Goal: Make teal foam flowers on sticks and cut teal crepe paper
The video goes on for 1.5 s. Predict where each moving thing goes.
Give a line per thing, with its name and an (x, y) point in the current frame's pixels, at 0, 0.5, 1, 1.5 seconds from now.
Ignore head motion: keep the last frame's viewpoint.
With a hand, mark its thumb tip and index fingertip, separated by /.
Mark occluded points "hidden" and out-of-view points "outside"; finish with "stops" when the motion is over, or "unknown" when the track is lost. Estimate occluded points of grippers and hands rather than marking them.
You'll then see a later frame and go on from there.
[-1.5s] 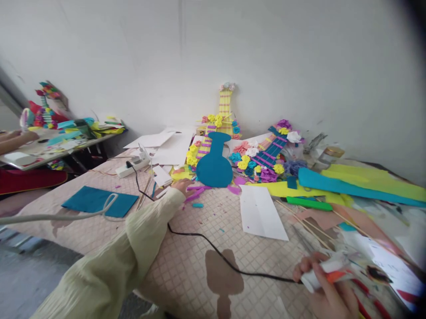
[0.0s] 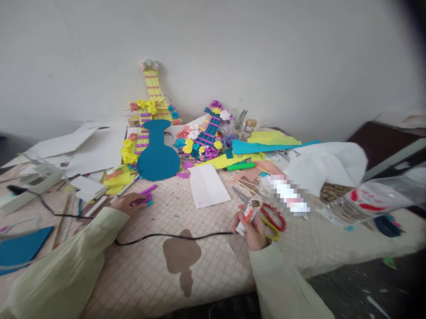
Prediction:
left hand: (145, 204)/(148, 199) (141, 202)/(141, 199) (121, 201)/(120, 196) (136, 202)/(136, 198)

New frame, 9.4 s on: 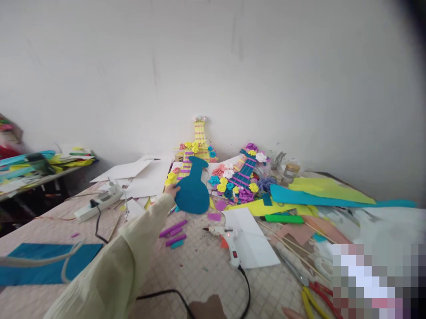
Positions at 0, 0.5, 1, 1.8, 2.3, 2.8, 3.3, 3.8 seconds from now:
white hot glue gun: (228, 239) (228, 239) (228, 239) (219, 246) (190, 254) (188, 254) (186, 253) (189, 250)
white paper sheet: (252, 238) (252, 238) (252, 238) (252, 238) (245, 238) (294, 207) (227, 256) (230, 257)
teal vase-shaped cutout: (192, 190) (169, 153) (190, 187) stops
long yellow strip: (261, 208) (261, 208) (261, 208) (261, 208) (261, 208) (261, 208) (261, 208) (249, 212)
left hand: (180, 182)/(178, 181) (151, 160)/(153, 159) (183, 183)/(182, 180) (229, 264)/(228, 269) (200, 281)/(204, 277) (198, 288)/(203, 282) stops

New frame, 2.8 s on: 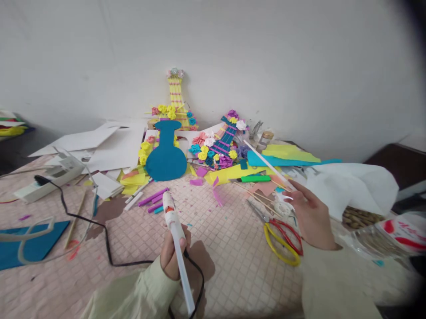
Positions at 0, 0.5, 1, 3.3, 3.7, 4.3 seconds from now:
white hot glue gun: (171, 215) (170, 215) (172, 212) (185, 206) (187, 200) (190, 205)
white paper sheet: (268, 165) (208, 211) stops
left hand: (183, 239)/(187, 234) (184, 240)/(186, 232) (185, 239)/(188, 232) (191, 230)/(187, 222) (192, 229)/(188, 223) (194, 234)/(191, 223)
right hand: (288, 192)/(286, 181) (225, 225)/(226, 211) (221, 177)/(220, 172) (287, 248)/(284, 238) unknown

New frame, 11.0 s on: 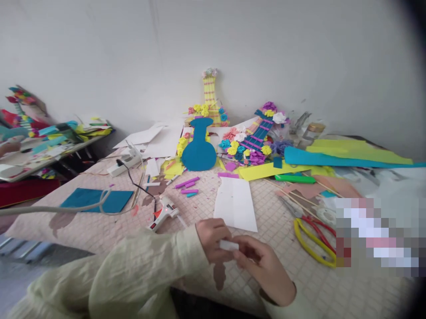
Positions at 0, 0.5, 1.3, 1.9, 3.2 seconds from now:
white hot glue gun: (164, 212) (164, 212) (207, 196) (202, 190) (198, 193)
white paper sheet: (235, 204) (235, 204) (235, 204) (232, 211) (247, 226)
small white paper roll: (228, 245) (256, 210) (272, 188) (263, 199) (258, 204)
left hand: (237, 257)/(231, 242) (159, 225)/(156, 220) (199, 205)/(199, 198) (206, 215)/(207, 202) (247, 257)/(251, 229)
right hand: (234, 251)/(229, 239) (256, 213)/(252, 214) (277, 188)/(273, 194) (261, 198)/(261, 205) (257, 205)/(254, 206)

